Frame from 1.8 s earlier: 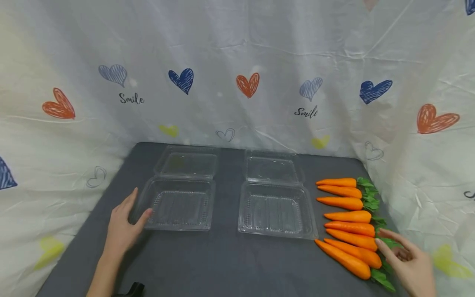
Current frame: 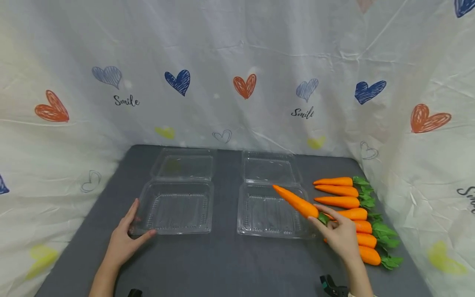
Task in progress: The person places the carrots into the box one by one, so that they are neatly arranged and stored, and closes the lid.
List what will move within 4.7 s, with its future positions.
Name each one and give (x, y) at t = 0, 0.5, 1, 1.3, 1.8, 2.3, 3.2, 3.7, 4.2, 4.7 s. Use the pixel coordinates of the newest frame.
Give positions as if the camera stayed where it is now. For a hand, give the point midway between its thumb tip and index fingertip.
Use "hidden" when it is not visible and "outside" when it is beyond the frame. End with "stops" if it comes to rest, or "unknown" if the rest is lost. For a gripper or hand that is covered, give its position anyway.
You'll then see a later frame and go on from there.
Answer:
orange carrot with green leaves: (300, 204) (237, 189) (198, 189) (180, 194) (176, 195) stops
right hand: (310, 212) (246, 194) (207, 192) (188, 194) (185, 193) (192, 194) (292, 221) (365, 238) (374, 255) (374, 258)

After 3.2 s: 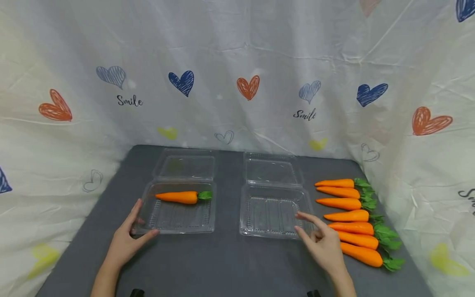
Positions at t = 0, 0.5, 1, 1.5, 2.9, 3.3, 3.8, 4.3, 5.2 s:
orange carrot with green leaves: (359, 253) (359, 253) (360, 253) (361, 253) (346, 236) (323, 221) (289, 201) (260, 192) (184, 201)
right hand: (295, 222) (367, 240) (376, 256) (375, 259) (357, 240) (335, 223) (299, 206) (269, 197) (194, 202)

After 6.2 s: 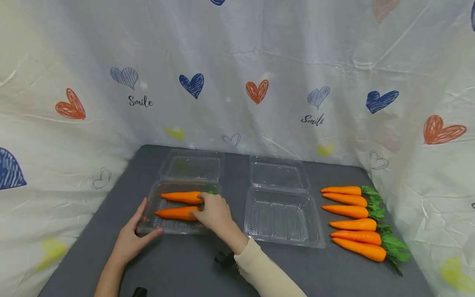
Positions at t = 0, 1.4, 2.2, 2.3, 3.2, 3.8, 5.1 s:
orange carrot with green leaves: (364, 249) (364, 249) (363, 249) (363, 248) (312, 206) (206, 194) (180, 224)
right hand: (191, 205) (381, 243) (372, 252) (372, 251) (318, 211) (215, 195) (185, 204)

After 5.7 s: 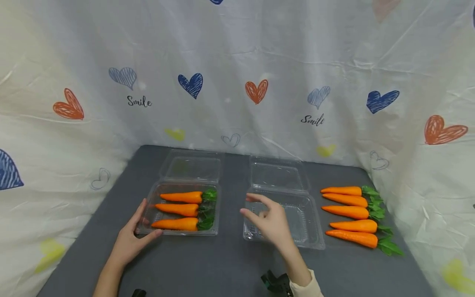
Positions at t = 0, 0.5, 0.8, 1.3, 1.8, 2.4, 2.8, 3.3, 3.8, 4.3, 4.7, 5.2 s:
dark orange carrot with green leaves: (356, 238) (356, 238) (356, 238) (358, 238) (358, 241) (354, 240) (355, 240) (333, 211) (248, 189) (192, 195) (177, 214) (180, 216)
left hand: (151, 215) (151, 215) (150, 215) (150, 215) (150, 215) (150, 215) (150, 215) (150, 215) (150, 216) (150, 216) (149, 216) (140, 212)
right hand: (242, 204) (329, 215) (371, 227) (372, 239) (369, 242) (368, 245) (368, 244) (340, 219) (257, 198) (202, 199) (185, 213) (208, 188)

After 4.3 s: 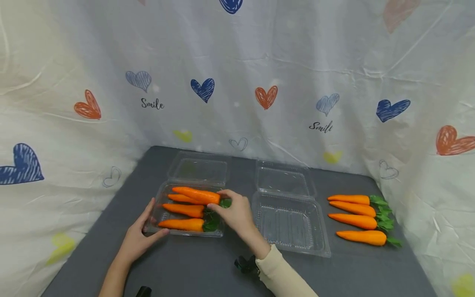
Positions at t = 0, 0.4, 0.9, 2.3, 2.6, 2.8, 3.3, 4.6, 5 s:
dark orange carrot with green leaves: (200, 196) (185, 213) stops
left hand: (158, 214) (158, 215) (149, 210) (163, 182) (161, 184) (160, 187) (157, 197) (151, 224) (151, 223)
right hand: (210, 200) (192, 213) (215, 189) (224, 186) (224, 187) (226, 191) (225, 199) (224, 231) (224, 232)

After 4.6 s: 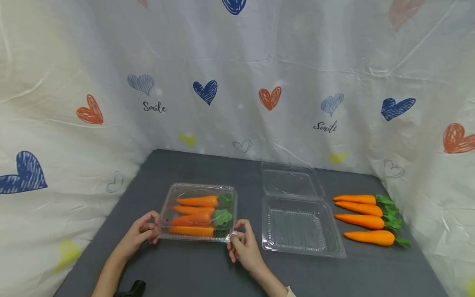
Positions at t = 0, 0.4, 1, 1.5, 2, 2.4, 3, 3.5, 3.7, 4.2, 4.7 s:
orange carrot with green leaves: (201, 201) (201, 201) (202, 201) (195, 185) (191, 175) stops
orange carrot with green leaves: (194, 210) (194, 210) (195, 209) (190, 192) (185, 181) stops
orange carrot with green leaves: (195, 231) (195, 231) (196, 230) (190, 209) (185, 198) stops
dark orange carrot with green leaves: (195, 220) (195, 220) (195, 219) (190, 201) (185, 189) stops
clear plastic clamshell box: (199, 213) (199, 212) (199, 212) (193, 193) (187, 182) stops
left hand: (156, 228) (156, 228) (162, 221) (162, 204) (155, 192) (142, 197) (252, 229) (268, 226) stops
right hand: (230, 234) (230, 235) (225, 227) (218, 208) (211, 194) (217, 205) (355, 237) (392, 237) (389, 239) (384, 240) (383, 243)

